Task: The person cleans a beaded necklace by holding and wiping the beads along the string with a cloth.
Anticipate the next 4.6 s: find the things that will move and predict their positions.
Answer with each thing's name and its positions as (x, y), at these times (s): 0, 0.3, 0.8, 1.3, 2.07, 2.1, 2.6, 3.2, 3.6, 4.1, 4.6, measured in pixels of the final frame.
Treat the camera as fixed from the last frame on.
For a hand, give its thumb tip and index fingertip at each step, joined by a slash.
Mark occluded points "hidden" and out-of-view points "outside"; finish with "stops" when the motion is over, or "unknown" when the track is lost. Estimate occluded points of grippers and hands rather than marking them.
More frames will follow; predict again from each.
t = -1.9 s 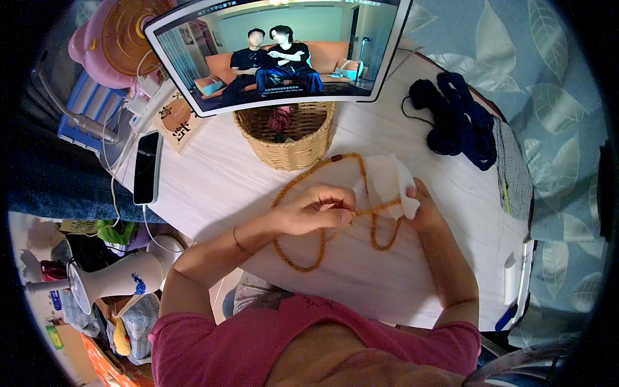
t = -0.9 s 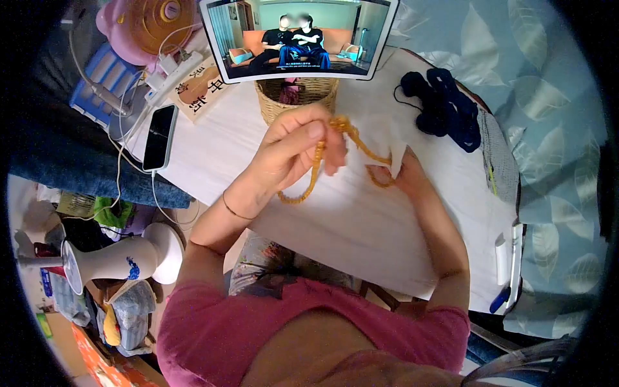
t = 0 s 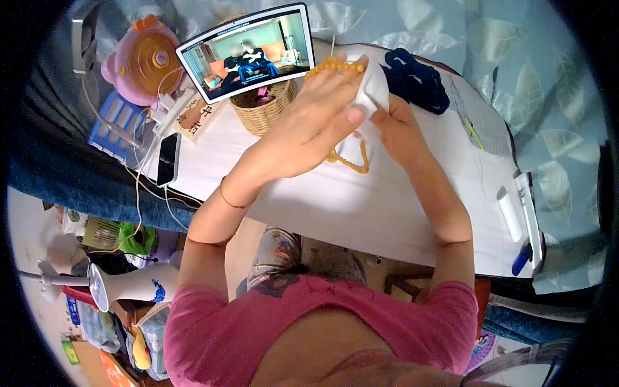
amber beaded necklace: (343, 131) (325, 157) (315, 156) (314, 143) (330, 158) (330, 158) (329, 157) (319, 153) (318, 152) (319, 157) (325, 163)
white wiping cloth: (371, 97) (349, 120) (337, 132) (338, 146) (347, 138) (347, 138) (344, 137) (333, 134) (335, 133) (344, 138) (359, 139)
left hand: (359, 114)/(359, 81) (328, 116)/(329, 102) (323, 141)/(324, 138) (317, 153)/(316, 152) (275, 108)/(267, 85) (273, 108)/(265, 85) (284, 118)/(284, 91) (318, 142)/(317, 136) (318, 140)/(321, 138) (315, 138)/(316, 138) (317, 137)/(322, 139)
right hand: (365, 107)/(354, 101) (350, 120)/(343, 125) (331, 129)/(337, 140) (336, 138)/(340, 143) (348, 131)/(352, 132) (348, 131)/(353, 132) (346, 129)/(350, 131) (331, 136)/(331, 144) (338, 132)/(337, 143) (343, 134)/(349, 133) (354, 135)/(357, 137)

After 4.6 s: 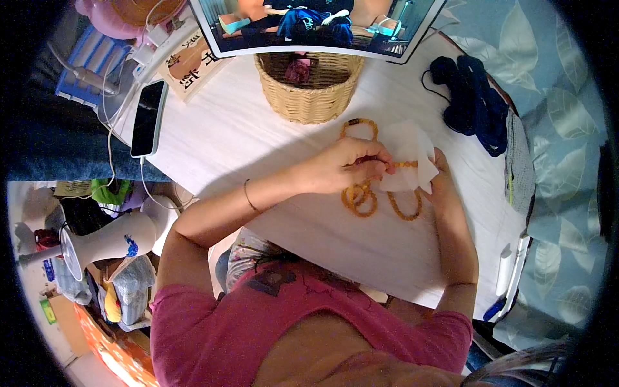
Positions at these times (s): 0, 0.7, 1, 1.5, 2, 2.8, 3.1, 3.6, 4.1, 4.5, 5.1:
amber beaded necklace: (369, 187) (364, 180) (373, 180) (369, 179) (364, 186) (357, 188) (361, 184) (364, 180) (364, 179) (367, 179) (371, 177)
white wiping cloth: (411, 158) (399, 170) (403, 152) (396, 156) (400, 159) (390, 174) (397, 187) (405, 157) stops
left hand: (385, 169)/(387, 170) (383, 160)/(378, 165) (395, 162)/(379, 178) (382, 161)/(371, 174) (378, 152)/(376, 168) (380, 158)/(377, 165) (377, 153)/(374, 164) (381, 157)/(366, 171) (374, 160)/(365, 173) (378, 155)/(365, 171) (377, 154)/(377, 165)
right hand: (411, 154)/(407, 152) (402, 172)/(396, 165) (412, 159)/(399, 152) (411, 153)/(395, 157) (415, 179)/(389, 164) (384, 175)/(377, 165) (407, 167)/(390, 165) (418, 147)/(403, 138) (415, 150)/(401, 139) (414, 152)/(400, 141) (413, 154)/(399, 146)

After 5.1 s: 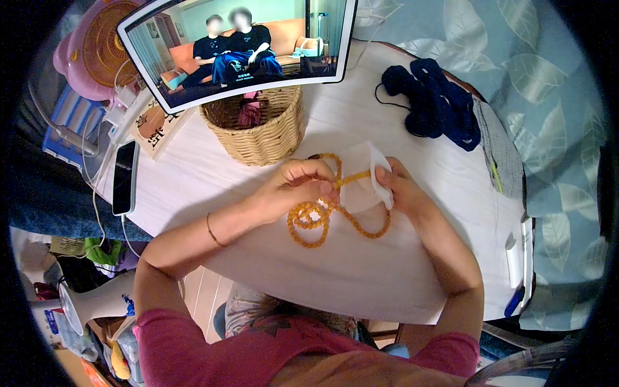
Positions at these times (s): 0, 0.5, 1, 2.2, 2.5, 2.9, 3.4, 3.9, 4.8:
amber beaded necklace: (333, 205) (332, 203) (328, 205) (320, 212) stops
left hand: (328, 178)/(331, 190) (324, 180)/(322, 197) (318, 170)/(311, 194) (326, 176)/(326, 194) (316, 162)/(311, 185) (320, 165)/(319, 186) (320, 167)/(322, 185) (317, 167)/(319, 189) (319, 166)/(322, 181)
right hand: (373, 171)/(360, 167) (373, 169)/(365, 163) (372, 172)/(365, 161) (377, 164)/(372, 155) (378, 163)/(374, 155) (382, 160)/(372, 152) stops

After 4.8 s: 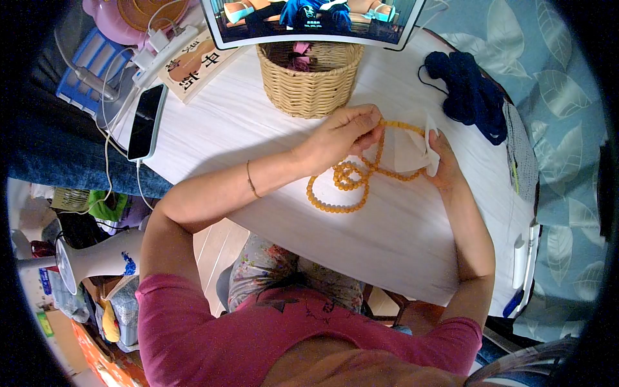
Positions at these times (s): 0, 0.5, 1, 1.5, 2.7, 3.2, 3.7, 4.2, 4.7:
white wiping cloth: (418, 146) (418, 146) (418, 145) (420, 146) (419, 145) (433, 134) (434, 135) (443, 148) (441, 147)
left hand: (380, 121)/(380, 136) (382, 128)/(384, 134) (384, 129)/(383, 139) (383, 131)/(385, 137) (384, 131)/(381, 148) (379, 133)/(384, 145) (383, 129)/(385, 142) (378, 134)/(381, 141) (380, 125)/(379, 134)
right hand: (431, 132)/(413, 123) (431, 131)/(414, 123) (431, 131)/(412, 122) (434, 125)/(411, 126) (437, 129)/(416, 121) (449, 117)/(425, 109) (451, 120)/(426, 109) (459, 131)/(435, 122) (434, 135)/(427, 123)

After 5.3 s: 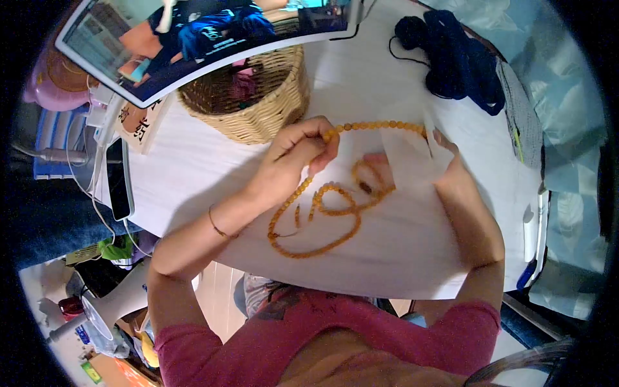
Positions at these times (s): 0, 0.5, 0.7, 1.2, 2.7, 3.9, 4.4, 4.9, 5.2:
amber beaded necklace: (339, 193) (346, 191) (345, 192) (338, 199) (336, 198) (333, 203) stops
white wiping cloth: (418, 147) (423, 133) (421, 134) (421, 126) (416, 124) (409, 132) (409, 131) (404, 130) (404, 130)
left hand: (321, 146)/(330, 155) (328, 149)/(333, 152) (327, 148)/(334, 156) (337, 152)/(343, 162) (337, 150)/(338, 167) (332, 144)/(333, 153) (334, 145)/(336, 155) (338, 154)/(344, 159) (331, 150)/(338, 154)
right hand: (434, 117)/(404, 116) (450, 120)/(406, 105) (446, 114)/(408, 102) (443, 110)/(410, 96) (432, 108)/(408, 95) (434, 110)/(394, 104) (431, 109)/(392, 106) (431, 118)/(395, 107) (427, 113)/(393, 105)

